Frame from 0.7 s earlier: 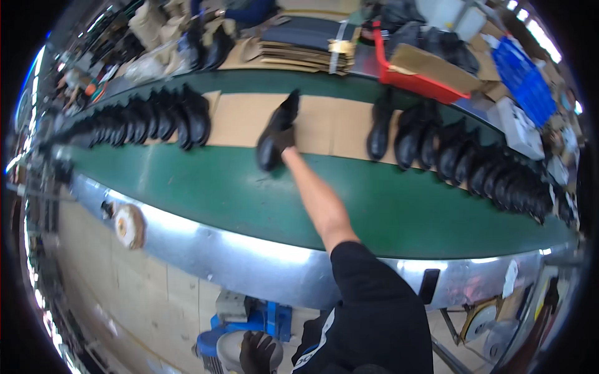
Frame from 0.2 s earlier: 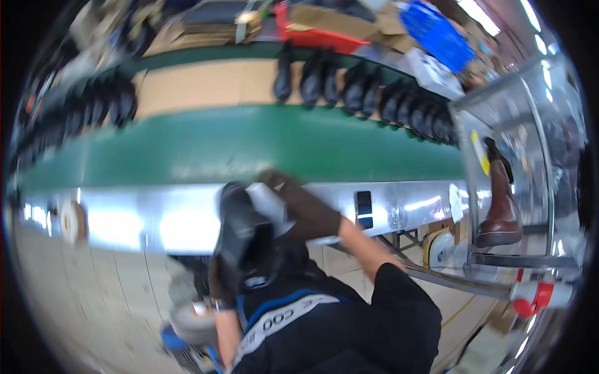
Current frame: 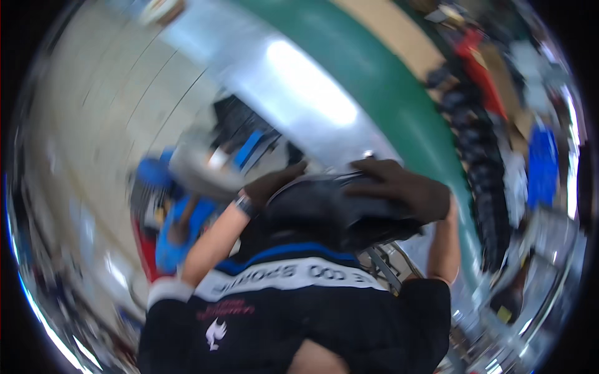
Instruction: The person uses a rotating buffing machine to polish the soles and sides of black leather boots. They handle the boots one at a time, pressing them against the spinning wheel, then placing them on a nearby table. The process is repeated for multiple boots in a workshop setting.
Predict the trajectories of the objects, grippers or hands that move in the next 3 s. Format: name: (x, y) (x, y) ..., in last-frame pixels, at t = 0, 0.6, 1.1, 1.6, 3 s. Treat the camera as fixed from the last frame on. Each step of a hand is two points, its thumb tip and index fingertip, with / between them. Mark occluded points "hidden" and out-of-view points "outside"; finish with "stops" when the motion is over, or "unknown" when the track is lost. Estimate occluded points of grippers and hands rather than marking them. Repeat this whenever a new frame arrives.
black leather boot: (332, 211) (290, 208) (286, 207) (265, 228) (269, 212)
left hand: (295, 179)/(306, 173) (248, 186)/(253, 170) (244, 183)/(249, 173) (246, 195)/(258, 188) (237, 189)/(234, 198)
right hand: (385, 211)/(355, 180) (301, 223)/(295, 219) (294, 223)/(290, 217) (285, 238)/(259, 220) (279, 193)/(275, 201)

